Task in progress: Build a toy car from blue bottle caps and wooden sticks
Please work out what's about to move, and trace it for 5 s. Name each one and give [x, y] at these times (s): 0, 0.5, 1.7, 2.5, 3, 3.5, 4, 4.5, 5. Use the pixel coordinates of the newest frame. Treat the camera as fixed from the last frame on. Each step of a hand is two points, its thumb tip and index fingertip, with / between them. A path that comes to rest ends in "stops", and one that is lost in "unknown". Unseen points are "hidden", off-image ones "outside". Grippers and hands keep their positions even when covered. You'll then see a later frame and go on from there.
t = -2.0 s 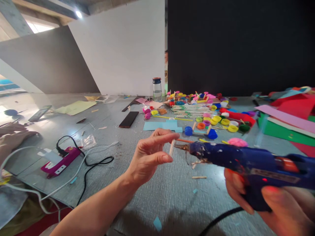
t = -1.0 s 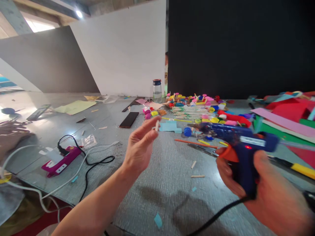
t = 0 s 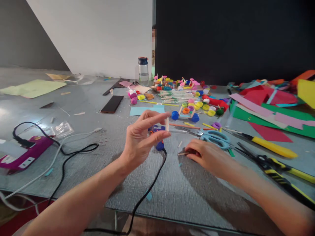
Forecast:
short wooden stick: [167, 124] [183, 142] [197, 159] [196, 158] [195, 157] [193, 156] [192, 154] [191, 154] [188, 153]
short wooden stick: [183, 154] [189, 145] [200, 160] [199, 158] [199, 155] [196, 154] [194, 153] [193, 153] [190, 153]
left hand: [172, 133]/[172, 114] [185, 152]/[189, 133] [201, 168]/[206, 154] [199, 172]/[205, 148] [198, 170]/[204, 146] [196, 168]/[202, 145] [196, 168]/[202, 140] [194, 166]/[198, 142] [192, 161]/[191, 143]
right hand: [190, 153]/[188, 156] [195, 147]/[195, 150] [207, 154]/[206, 156] [201, 157]/[203, 149] [199, 150]/[201, 148] [196, 149]/[198, 155] [194, 149]/[196, 156] [194, 151]/[196, 158] [192, 158]/[191, 164]

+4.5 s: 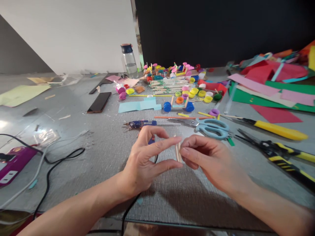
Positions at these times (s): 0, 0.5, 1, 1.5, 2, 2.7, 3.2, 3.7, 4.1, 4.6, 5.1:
left hand: [182, 166]/[184, 139] [179, 160]/[176, 140] [183, 167]/[174, 150] [176, 156]/[178, 154] [176, 156]/[174, 159] [177, 155]/[176, 157] [178, 154]/[175, 159] [178, 154]/[175, 158] [179, 153]/[175, 159] [177, 155]/[175, 155] [176, 154]/[175, 156]
right hand: [180, 149]/[184, 156] [177, 159]/[177, 165] [185, 150]/[188, 154] [181, 161]/[188, 161] [185, 159]/[188, 162] [189, 156]/[190, 161] [189, 155]/[188, 159] [189, 155]/[188, 159] [188, 155]/[189, 161] [193, 150]/[192, 157] [190, 156]/[193, 162]

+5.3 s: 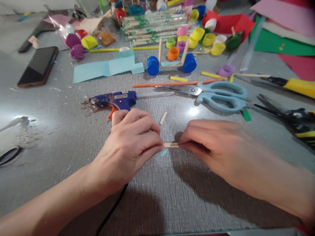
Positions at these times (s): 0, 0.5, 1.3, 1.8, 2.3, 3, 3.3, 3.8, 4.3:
short wooden stick: [171, 144] [169, 144] [167, 143] [174, 143] [174, 145] hidden hidden hidden [98, 175]
left hand: [165, 143]/[163, 148] [165, 145]/[163, 146] [156, 140]/[158, 143] [151, 130]/[154, 129] [158, 141]/[162, 131] unknown
right hand: [186, 142]/[189, 152] [177, 145]/[178, 149] [177, 146]/[181, 151] [176, 122]/[169, 119] [177, 138]/[176, 140] unknown

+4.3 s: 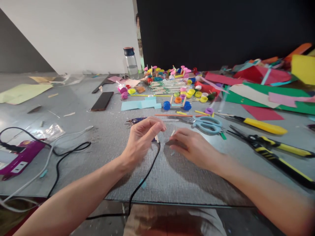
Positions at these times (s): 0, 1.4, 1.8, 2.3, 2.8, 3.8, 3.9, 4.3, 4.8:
blue hot glue gun: [139, 121] [139, 121] [139, 121] [139, 121] [139, 121] [139, 121] [139, 121] [146, 125] [161, 109]
short wooden stick: [157, 138] [182, 147] [182, 140] [183, 145] [182, 145] [166, 131] [158, 125] [140, 111] [128, 109]
short wooden stick: [157, 138] [183, 146] [183, 139] [184, 145] [183, 145] [168, 131] [161, 124] [143, 110] [134, 108]
left hand: [163, 123]/[165, 133] [189, 152]/[182, 149] [186, 148]/[180, 148] [183, 146]/[184, 151] [184, 145]/[180, 149] [171, 140]/[173, 120] [165, 132]/[165, 112] [151, 117]/[143, 96] [144, 116]/[130, 91]
right hand: [171, 146]/[170, 143] [181, 139]/[180, 141] [185, 138]/[185, 144] [185, 141]/[184, 146] [185, 136]/[187, 143] [180, 131]/[177, 138] [178, 133]/[177, 139] [144, 132]/[153, 132] [163, 122]/[162, 118]

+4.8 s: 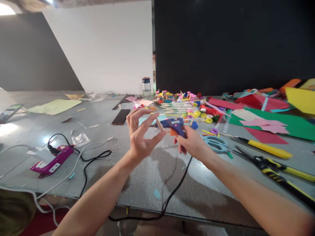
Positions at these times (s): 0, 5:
short wooden stick: [159, 125] [172, 137]
short wooden stick: [161, 125] [174, 136]
left hand: [166, 131]/[161, 114] [181, 148]/[176, 127]

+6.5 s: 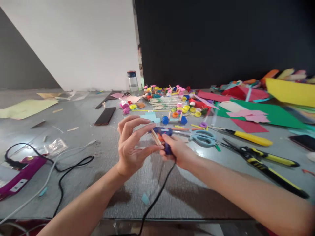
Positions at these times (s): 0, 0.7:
blue hot glue gun: [164, 136] [150, 138]
short wooden stick: [155, 138] [167, 147]
short wooden stick: [157, 138] [169, 146]
left hand: [164, 148]/[156, 125] [174, 157]/[170, 136]
right hand: [161, 132]/[160, 140] [176, 147]/[174, 151]

